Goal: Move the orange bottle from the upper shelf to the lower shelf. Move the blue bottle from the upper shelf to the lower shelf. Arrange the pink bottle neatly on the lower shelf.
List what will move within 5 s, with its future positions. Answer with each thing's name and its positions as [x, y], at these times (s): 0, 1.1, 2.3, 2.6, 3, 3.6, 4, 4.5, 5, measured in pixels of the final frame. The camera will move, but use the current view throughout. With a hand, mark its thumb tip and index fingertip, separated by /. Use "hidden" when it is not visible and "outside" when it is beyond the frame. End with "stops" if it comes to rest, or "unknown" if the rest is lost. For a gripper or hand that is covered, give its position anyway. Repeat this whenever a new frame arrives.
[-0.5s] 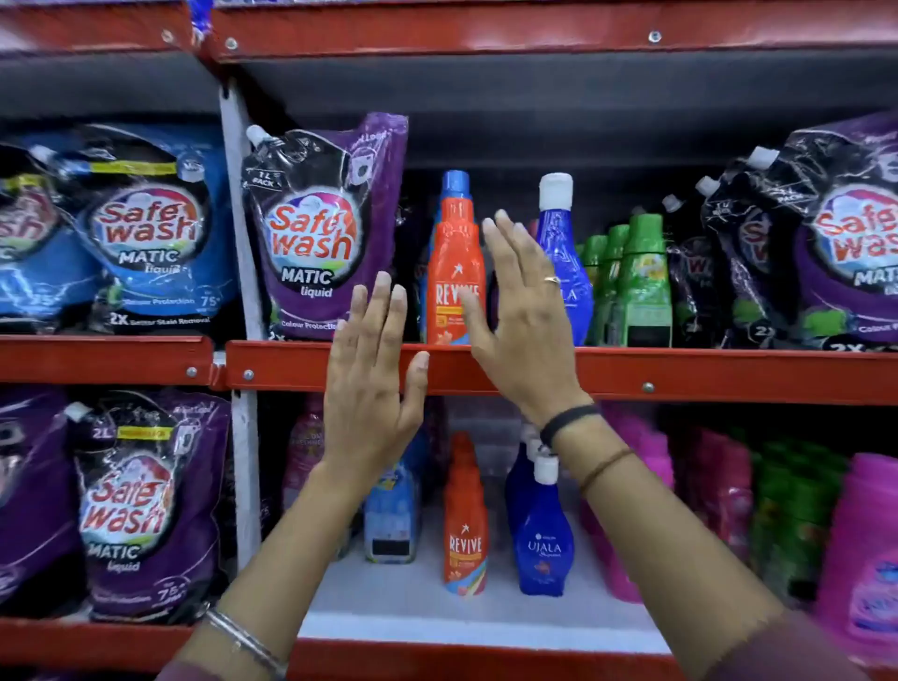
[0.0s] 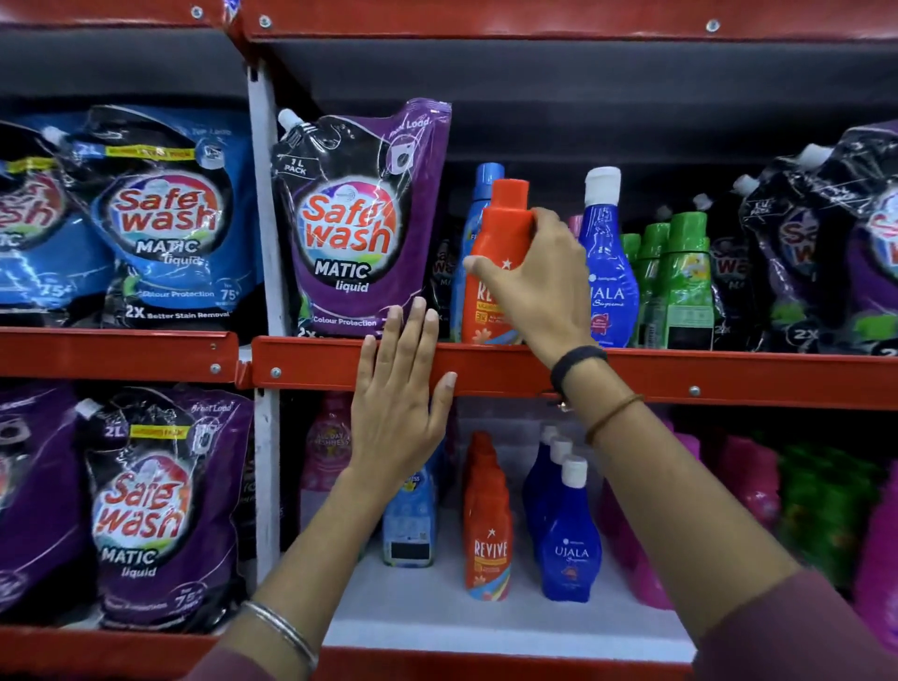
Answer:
orange Revive bottle: [500, 264] [504, 557] [496, 577] stops
dark blue Ujala bottle with white cap: [606, 264] [606, 264] [606, 264] [610, 261] [672, 254] [616, 536] [592, 569] stops
pink Vanish bottle: [883, 562] [883, 562] [883, 562] [883, 562] [883, 562] [883, 562] [883, 562] [883, 562] outside
left hand: [447, 367]/[427, 308] [462, 381]/[448, 326] [534, 366]/[510, 311] [533, 364]/[510, 310] [526, 364]/[505, 310] [537, 368]/[511, 317] [535, 369]/[512, 317] [537, 368]/[513, 317] [611, 367]/[586, 310]
right hand: [463, 251]/[519, 217] [480, 555]/[518, 509] [589, 280]/[638, 238] [590, 275]/[613, 258] [667, 258]/[673, 246] [605, 549]/[615, 509] [582, 581]/[590, 543] [583, 584]/[592, 541] [874, 526]/outside

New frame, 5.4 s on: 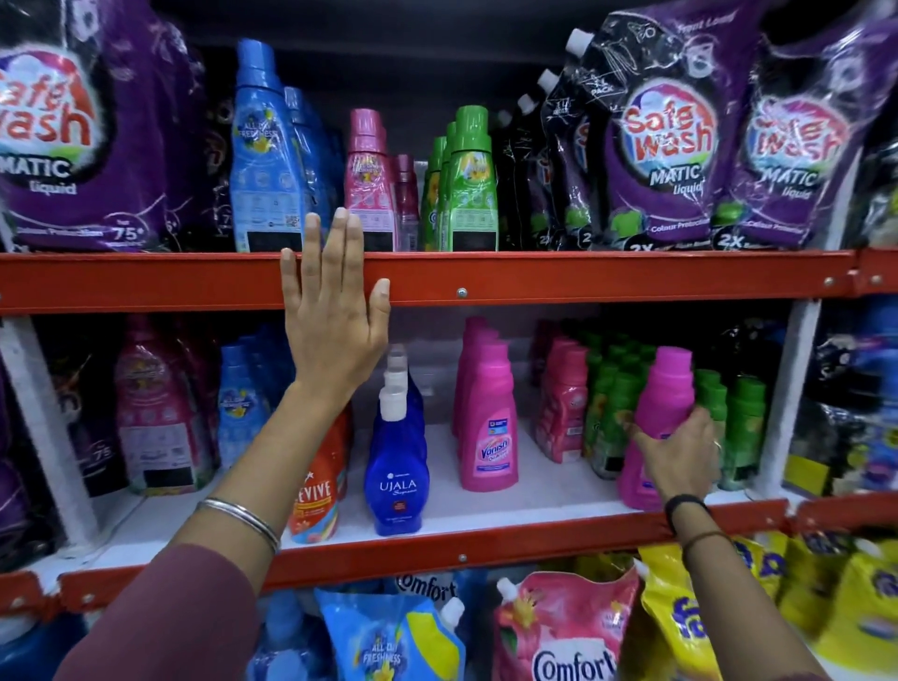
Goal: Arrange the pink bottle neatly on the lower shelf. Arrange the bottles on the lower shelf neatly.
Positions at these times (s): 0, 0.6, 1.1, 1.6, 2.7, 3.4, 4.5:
pink Vanish bottle: [658, 425] [516, 432] [494, 440] [506, 442] [503, 440] stops
left hand: [379, 274]/[346, 214] [378, 274]/[346, 216] [379, 274]/[348, 219] [489, 417]/[470, 366] [494, 469]/[476, 438] [355, 469]/[368, 452] [238, 480]/[273, 455]
right hand: [621, 421]/[681, 421] [490, 429]/[550, 414] [464, 432]/[529, 421] [555, 433]/[543, 442] [554, 456]/[535, 442] [456, 460]/[423, 461] [350, 470]/[336, 467]

